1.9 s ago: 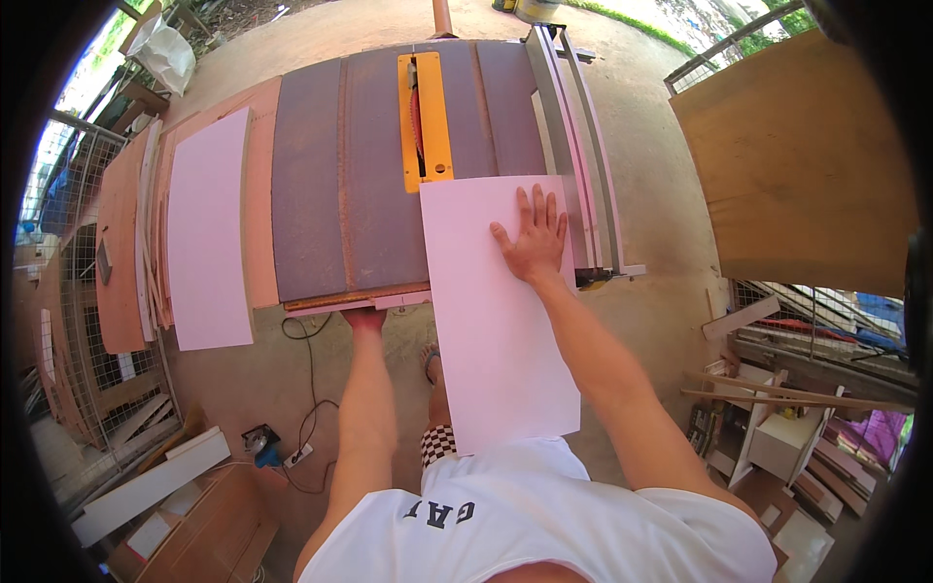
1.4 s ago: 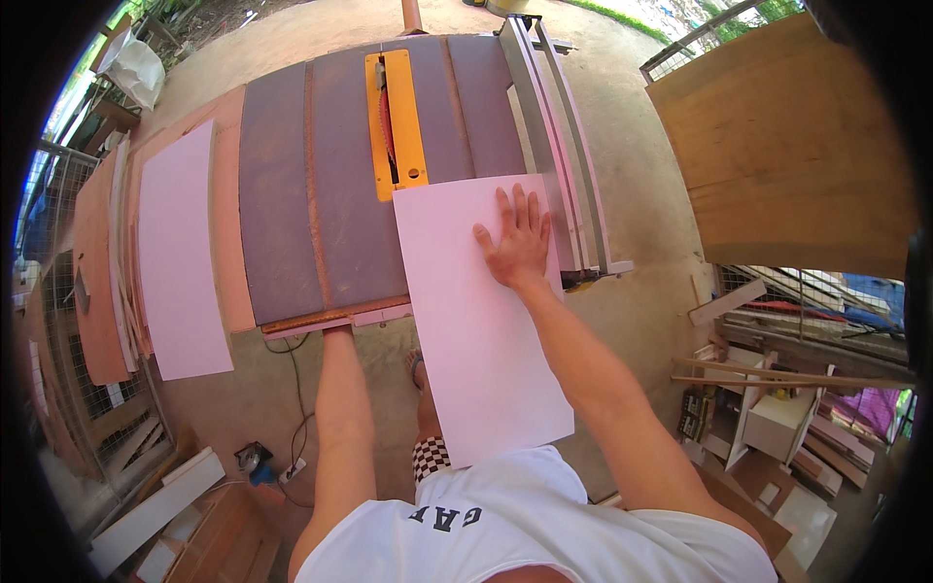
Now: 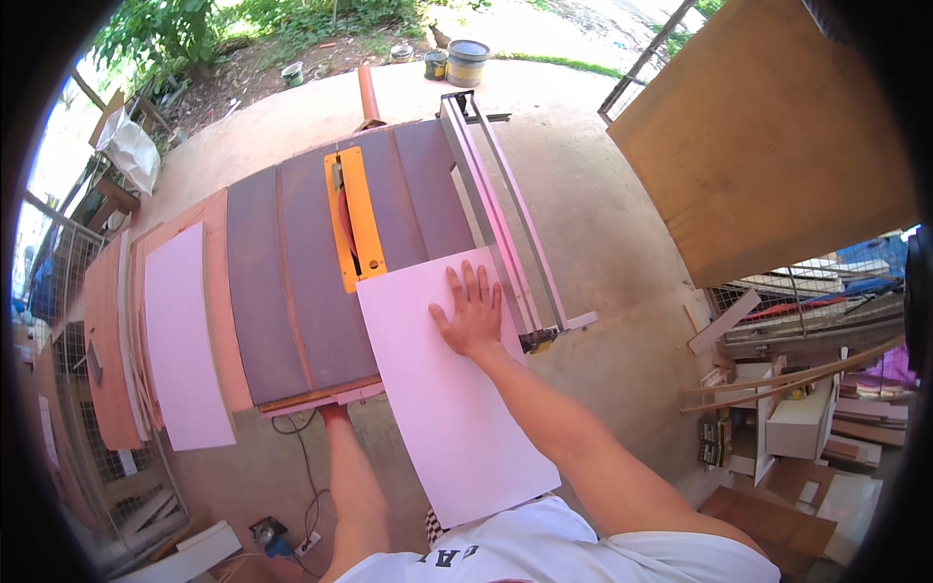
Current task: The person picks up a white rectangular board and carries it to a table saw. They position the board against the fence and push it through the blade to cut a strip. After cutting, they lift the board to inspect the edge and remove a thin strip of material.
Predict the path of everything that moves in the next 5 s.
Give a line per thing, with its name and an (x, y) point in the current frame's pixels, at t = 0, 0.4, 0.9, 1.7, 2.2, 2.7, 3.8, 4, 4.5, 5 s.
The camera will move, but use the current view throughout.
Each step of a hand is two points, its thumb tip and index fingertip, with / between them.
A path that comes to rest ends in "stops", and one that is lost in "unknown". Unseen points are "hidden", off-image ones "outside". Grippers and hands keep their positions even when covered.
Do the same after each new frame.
white rectangular board: (450, 382) (443, 385) (454, 385) (454, 385) (456, 385) (458, 383) (449, 359) (446, 354) (442, 347) (441, 338)
left hand: (307, 382)/(315, 370) (421, 483)/(409, 466) (452, 490)/(411, 471) (457, 495)/(410, 472) (508, 497)/(517, 449) (498, 486)/(520, 444) (491, 468)/(514, 422) (495, 467)/(514, 418) (489, 461)/(511, 410) (485, 452)/(507, 402)

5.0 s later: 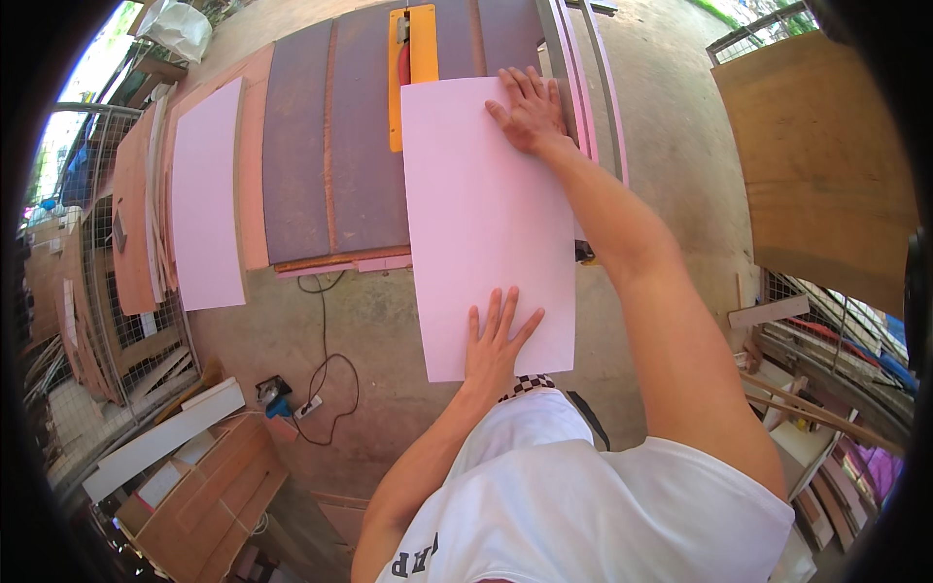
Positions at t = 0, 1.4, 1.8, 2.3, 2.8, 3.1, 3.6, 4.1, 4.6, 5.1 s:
white rectangular board: (488, 220) (487, 211) (488, 203) (486, 191) (484, 180) (486, 178) (483, 173) (484, 161) (481, 148) (479, 135)
left hand: (503, 357)/(542, 310) (497, 353)/(540, 300) (500, 344)/(543, 289) unknown
right hand: (490, 104)/(505, 70) (479, 132)/(508, 91) unknown

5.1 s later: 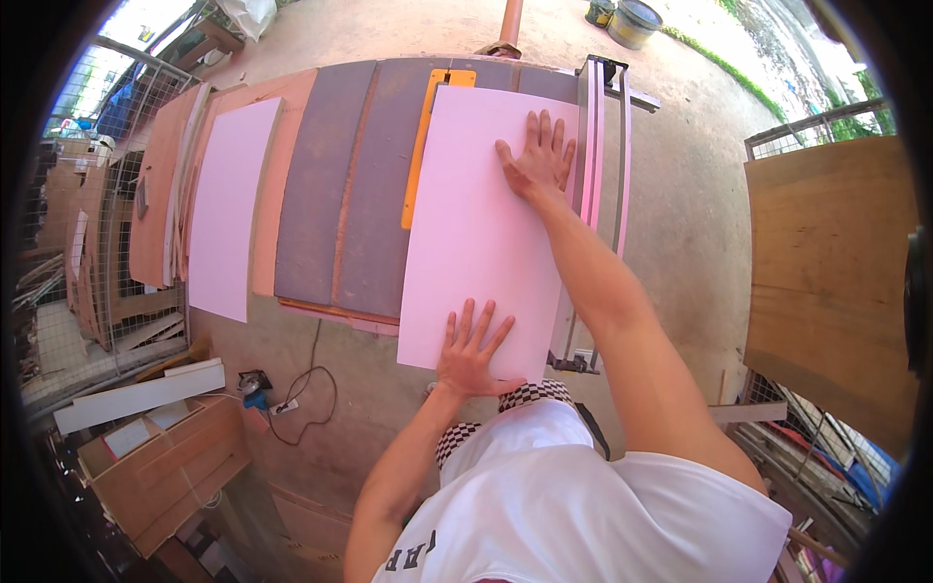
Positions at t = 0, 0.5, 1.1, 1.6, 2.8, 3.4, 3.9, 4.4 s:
white rectangular board: (488, 223) (490, 212) (491, 197) (493, 184) (495, 159) (497, 149) stops
left hand: (521, 373)/(512, 319) (512, 350)/(502, 313) (518, 331)/(505, 296) (521, 316)/(509, 281) (526, 277)/(513, 246) (527, 254)/(516, 228) (525, 247)/(516, 221) (525, 243)/(519, 213)

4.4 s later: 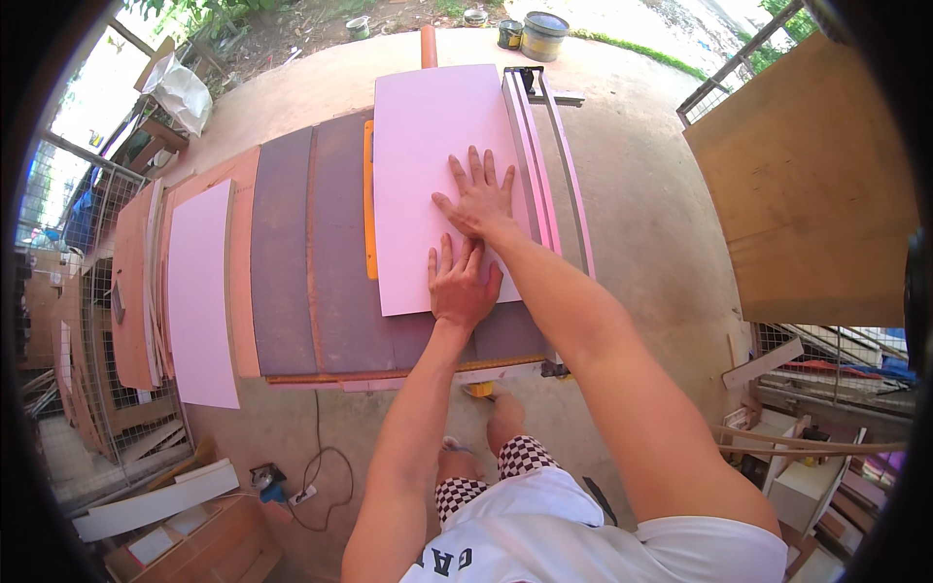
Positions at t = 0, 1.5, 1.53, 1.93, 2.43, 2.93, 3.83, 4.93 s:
white rectangular board: (445, 179) (441, 163) (442, 161) (437, 152) (437, 142) (434, 146) (436, 132) (434, 116)
left hand: (492, 264)/(479, 237) (492, 244)/(475, 217) (492, 244)/(475, 218) (489, 229)/(471, 203) (490, 219)/(470, 193) (491, 210)/(470, 185) (487, 191)/(467, 164) (486, 168)/(464, 143)
right hand: (439, 194)/(457, 156) (440, 173)/(468, 135) (440, 173)/(468, 136) (437, 161)/(465, 124) (437, 151)/(464, 117) unknown

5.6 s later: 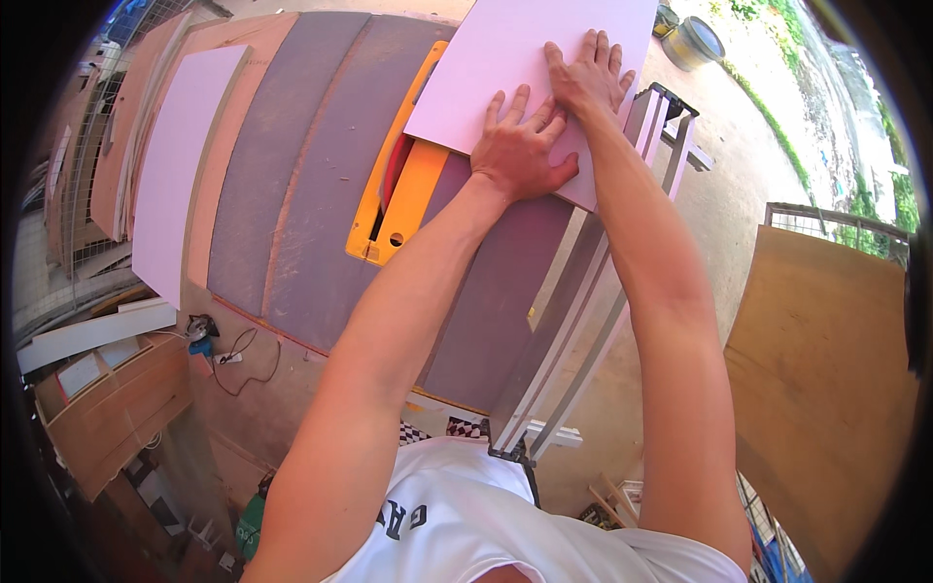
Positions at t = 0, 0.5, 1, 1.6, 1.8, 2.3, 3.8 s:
white rectangular board: (534, 73) (537, 68) (545, 54) (552, 38) (551, 34) (549, 33) (553, 13)
left hand: (570, 157)/(561, 112) (574, 145)/(566, 98) (580, 130)/(570, 86) (570, 110)/(568, 85) (565, 110)/(561, 89) (467, 418)/(453, 438) (513, 329)/(513, 294)

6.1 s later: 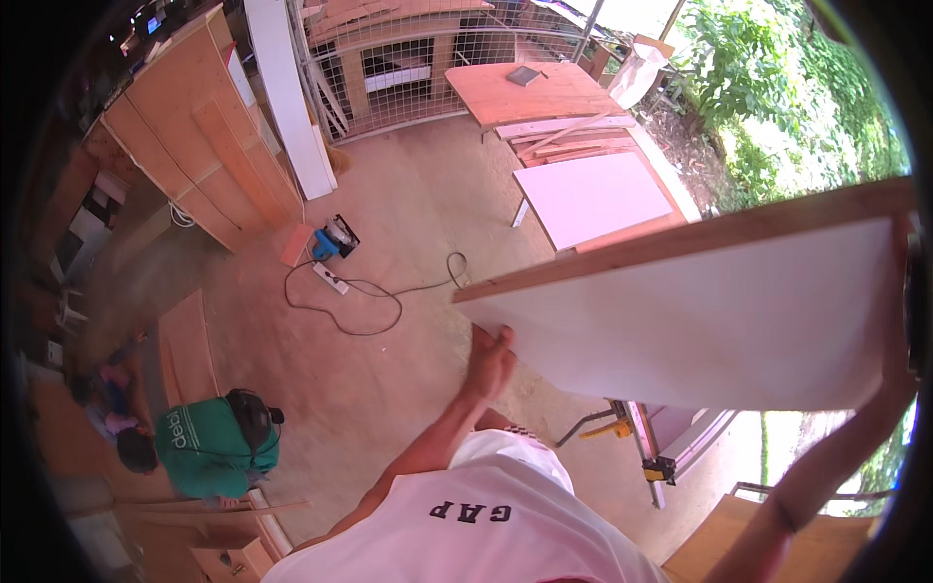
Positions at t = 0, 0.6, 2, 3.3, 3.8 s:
white rectangular board: (714, 313) (492, 139) (494, 108) (513, 109) (513, 106)
left hand: (506, 331)/(495, 295) (316, 198)/(297, 185) (422, 100)/(427, 112) (447, 99)/(450, 113) (439, 139)/(433, 146)
right hand: (898, 193)/(895, 193) (624, 75)/(602, 104) (552, 73)/(568, 90) (487, 162)/(488, 169) (541, 232)/(530, 239)

